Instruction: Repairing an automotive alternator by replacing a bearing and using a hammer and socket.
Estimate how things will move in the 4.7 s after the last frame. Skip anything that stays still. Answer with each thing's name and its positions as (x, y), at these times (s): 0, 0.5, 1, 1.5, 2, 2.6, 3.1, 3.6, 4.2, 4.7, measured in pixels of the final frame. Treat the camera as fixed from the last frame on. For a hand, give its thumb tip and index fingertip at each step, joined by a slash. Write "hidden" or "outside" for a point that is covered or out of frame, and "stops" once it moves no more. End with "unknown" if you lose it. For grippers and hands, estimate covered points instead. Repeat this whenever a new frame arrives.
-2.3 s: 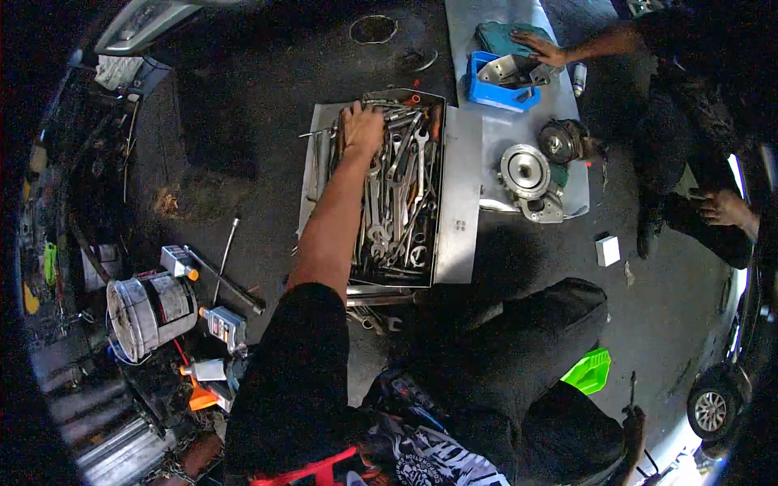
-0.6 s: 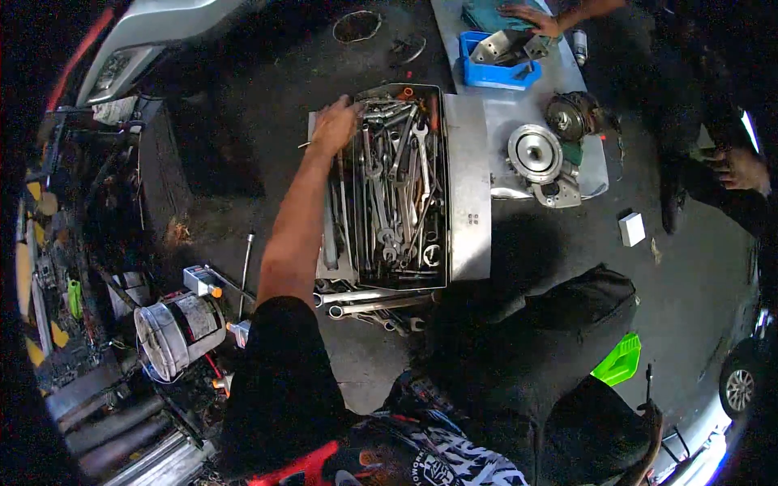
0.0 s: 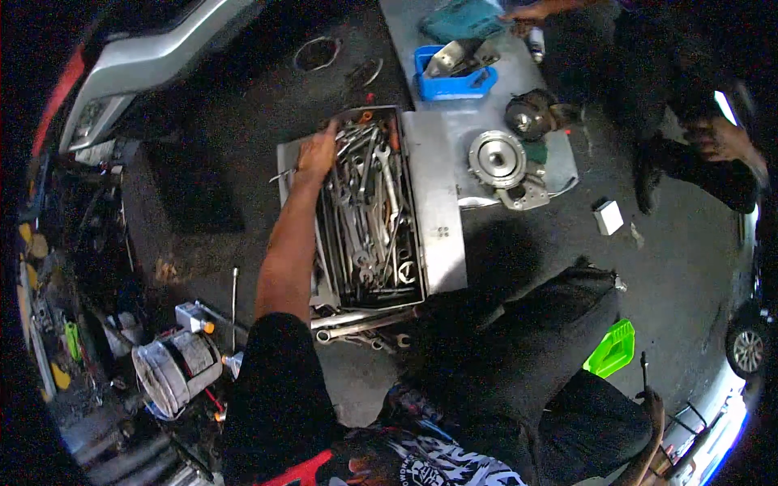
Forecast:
long chrome socket wrench handle: (644, 375) (644, 377) (644, 375) (646, 369) (647, 368) (646, 373) (648, 367) (646, 372) (647, 369) (660, 351)
left hand: (336, 138)/(332, 134) (339, 140)/(336, 142) (329, 133)/(322, 130) (317, 119)/(316, 120) (322, 131)/(317, 136) (320, 124)/(310, 133) (332, 132)/(322, 121) (322, 146)/(317, 135) (345, 144)/(339, 133) (447, 173)/(444, 156)
right hand: (646, 391)/(642, 398) (648, 389)/(640, 399) (650, 389)/(641, 398) (651, 382)/(641, 394) (652, 383)/(643, 393) (651, 388)/(641, 396) (652, 388)/(643, 395) (652, 386)/(643, 392) (655, 385)/(647, 390) (662, 373)/(661, 371)

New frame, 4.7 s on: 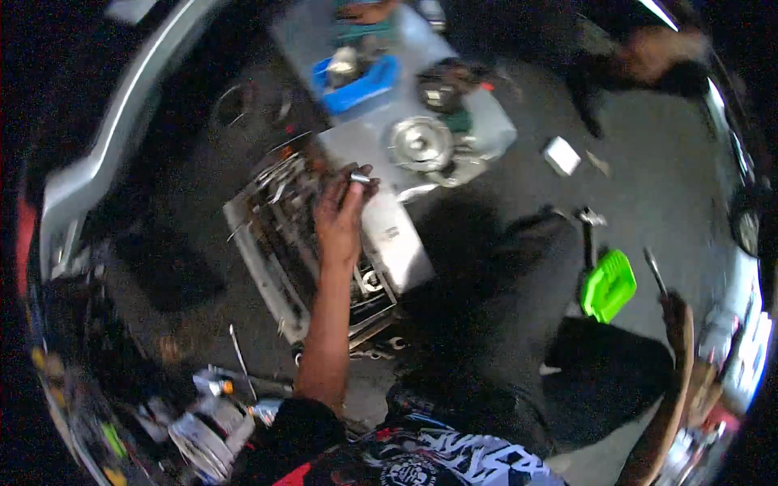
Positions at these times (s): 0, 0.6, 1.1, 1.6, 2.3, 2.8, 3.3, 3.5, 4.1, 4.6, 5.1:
long chrome socket wrench handle: (658, 277) (608, 260) (654, 311) (665, 265) (603, 223) (586, 229) (583, 231) (583, 231) (588, 230) (590, 218) (588, 225)
small chrome socket: (360, 179) (589, 222) (634, 265) (666, 235) (592, 210) (575, 216) (571, 224) (569, 221) (574, 231) (576, 214) (565, 212)
small metal pulley bracket: hidden hidden hidden (650, 313) (650, 313) (667, 257) (672, 250) (664, 248) (676, 251) (685, 243) (682, 241)
left hand: (358, 184)/(352, 169) (583, 226)/(583, 212) (636, 275)/(640, 266) (676, 208)/(661, 230) (551, 218)/(533, 208) (560, 212)/(540, 216) (573, 215)/(551, 221) (569, 223)/(548, 225) (562, 235)/(582, 213) (562, 220)/(576, 199) (559, 220)/(573, 197)
right hand: (667, 299)/(665, 297) (617, 291)/(604, 298) (662, 340)/(658, 334) (672, 285)/(649, 296) (609, 236)/(604, 233) (593, 243)/(586, 235) (590, 244)/(583, 238) (591, 242)/(586, 240) (599, 245)/(595, 245) (612, 226)/(609, 225) (614, 279)/(621, 266)

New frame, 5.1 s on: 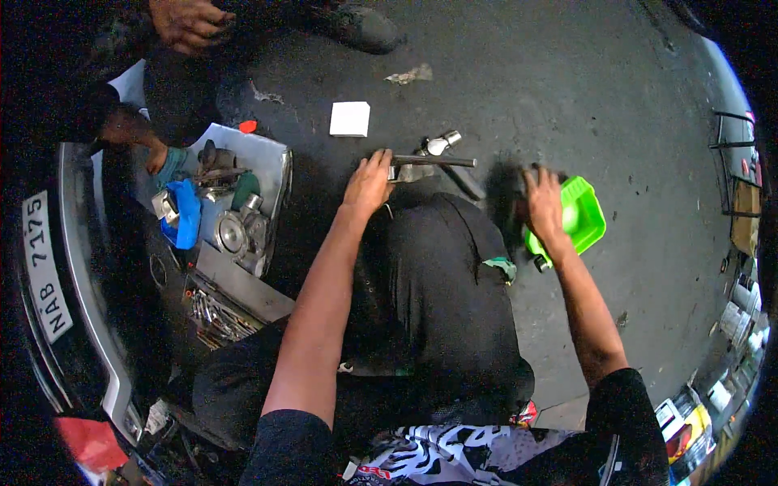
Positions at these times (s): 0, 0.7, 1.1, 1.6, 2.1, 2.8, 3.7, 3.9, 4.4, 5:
long chrome socket wrench handle: (433, 160) (455, 145) (451, 146) (465, 144) (467, 146) (469, 104) (458, 137) (461, 131) (465, 128) (475, 121)
small chrome socket: (391, 173) (411, 152) hidden hidden hidden (437, 134) (431, 149) (432, 141) hidden hidden
ball-peen hammer: (450, 160) (558, 115) (467, 130) (500, 112) (544, 52) (553, 140) (463, 114) (479, 113) (518, 133) (560, 102)
small metal pulley bracket: (415, 173) (410, 171) (407, 172) (407, 161) (402, 160) (430, 141) (429, 162) (433, 149) (429, 132) (427, 127)
left hand: (390, 186)/(388, 150) (407, 164)/(409, 130) (410, 164)/(413, 130) (423, 161)/(424, 129) (431, 162)/(426, 124) (438, 155)/(430, 124) (424, 161)/(422, 125) (436, 159)/(432, 119) (449, 148)/(432, 112) (449, 145)/(433, 111)
right hand: (520, 191)/(522, 168) (561, 155)/(575, 150) (489, 159)/(500, 132) (511, 158)/(534, 135) (557, 131)/(586, 125) (555, 173)/(579, 159) (489, 143)/(507, 132) (491, 141)/(510, 130) (534, 166)/(552, 150) (546, 134)/(563, 120)

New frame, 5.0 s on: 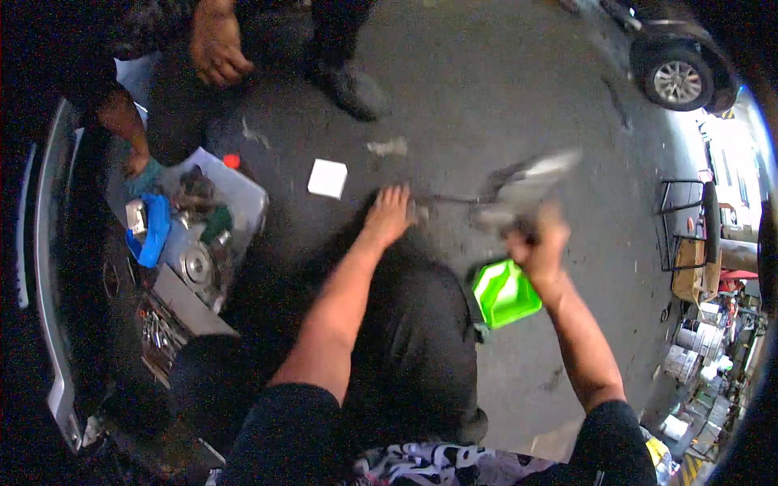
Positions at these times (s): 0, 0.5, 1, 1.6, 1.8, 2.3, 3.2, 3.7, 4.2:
long chrome socket wrench handle: (442, 198) (437, 191) (437, 186) (438, 187) (436, 184) (440, 191) (430, 226) (426, 223) (421, 217)
ball-peen hammer: (525, 200) (495, 208) (564, 82) (500, 215) (588, 76) (531, 198) (506, 219) (508, 228) (508, 228)
small metal pulley bracket: (419, 214) (425, 207) (417, 204) (417, 206) (417, 204) (418, 202) (414, 223) (414, 226) (409, 228)
left hand: (415, 218)/(406, 184) (417, 213)/(406, 181) (408, 211)/(400, 183) (409, 212)/(401, 184) (407, 212)/(399, 185) (408, 209)/(404, 183) (395, 240)/(401, 219) (394, 236)/(381, 213) (363, 242)/(352, 231)
right hand: (507, 222)/(524, 211) (500, 238)/(522, 238) (547, 158)/(570, 158) (510, 244)/(528, 244) (556, 151)/(583, 150) (531, 223)/(544, 232) (503, 236)/(522, 221) (469, 256)/(477, 239) (444, 217)/(444, 213)

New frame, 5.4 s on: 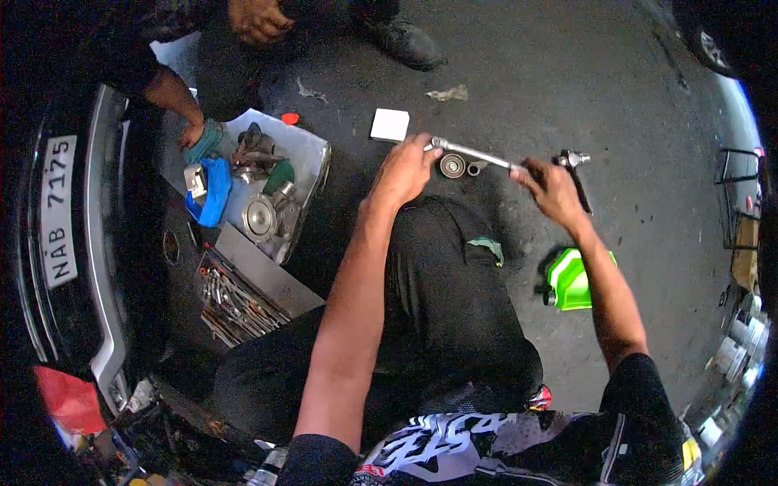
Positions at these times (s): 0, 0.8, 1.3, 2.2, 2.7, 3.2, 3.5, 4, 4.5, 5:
long chrome socket wrench handle: (477, 154) (509, 208) (524, 238) stops
small chrome socket: (430, 146) (519, 181) hidden hidden hidden hidden hidden hidden hidden hidden
left hand: (438, 149)/(429, 137) (480, 184)/(476, 151) (363, 265)/(347, 212) (286, 314)/(262, 254) (286, 315)/(264, 251) (282, 316)/(262, 251) (280, 316)/(260, 253) (280, 321)/(256, 261) (277, 316)/(256, 255) (278, 311)/(257, 246)
right hand: (513, 172)/(527, 170) (509, 191)/(501, 186) (477, 162)/(483, 158) (447, 159)/(455, 157) (453, 163)/(454, 156) (458, 160)/(457, 153) (455, 158)/(456, 158) (459, 157)/(460, 157) (458, 151)/(465, 149) (460, 158)/(459, 150)

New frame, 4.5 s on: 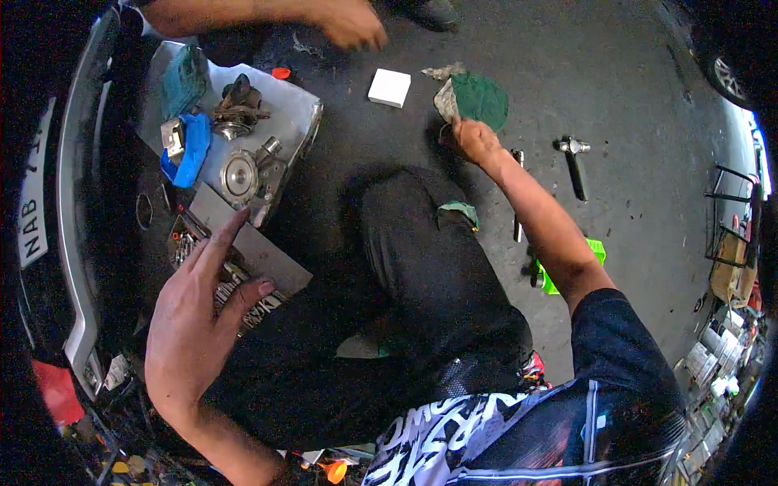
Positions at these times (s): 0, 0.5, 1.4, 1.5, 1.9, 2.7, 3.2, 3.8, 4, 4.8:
round metal pulley bearing: hidden (449, 135) (452, 136) (453, 136) (452, 136) (451, 135) (451, 135) (451, 135) (457, 127) (521, 87)
small metal pulley bracket: (476, 141) (476, 141) (476, 141) (476, 141) (476, 141) (476, 141) (476, 141) hidden hidden (460, 118)
left hand: (260, 291)/(238, 217) (262, 284)/(240, 206) (371, 326)/(347, 260) (403, 344)/(389, 281) (396, 338)/(384, 277) (377, 328)/(361, 259) (352, 306)/(339, 233) (351, 304)/(332, 230) (345, 309)/(325, 232) (339, 301)/(321, 223)
right hand: (459, 122)/(466, 120) (459, 129)/(459, 121) (466, 132)/(460, 125) (466, 132)/(462, 127) (460, 132)/(456, 130) (470, 151)/(477, 137) (482, 180)/(485, 184) (456, 150)/(461, 123) (451, 137)/(465, 118) (456, 117)/(457, 114)

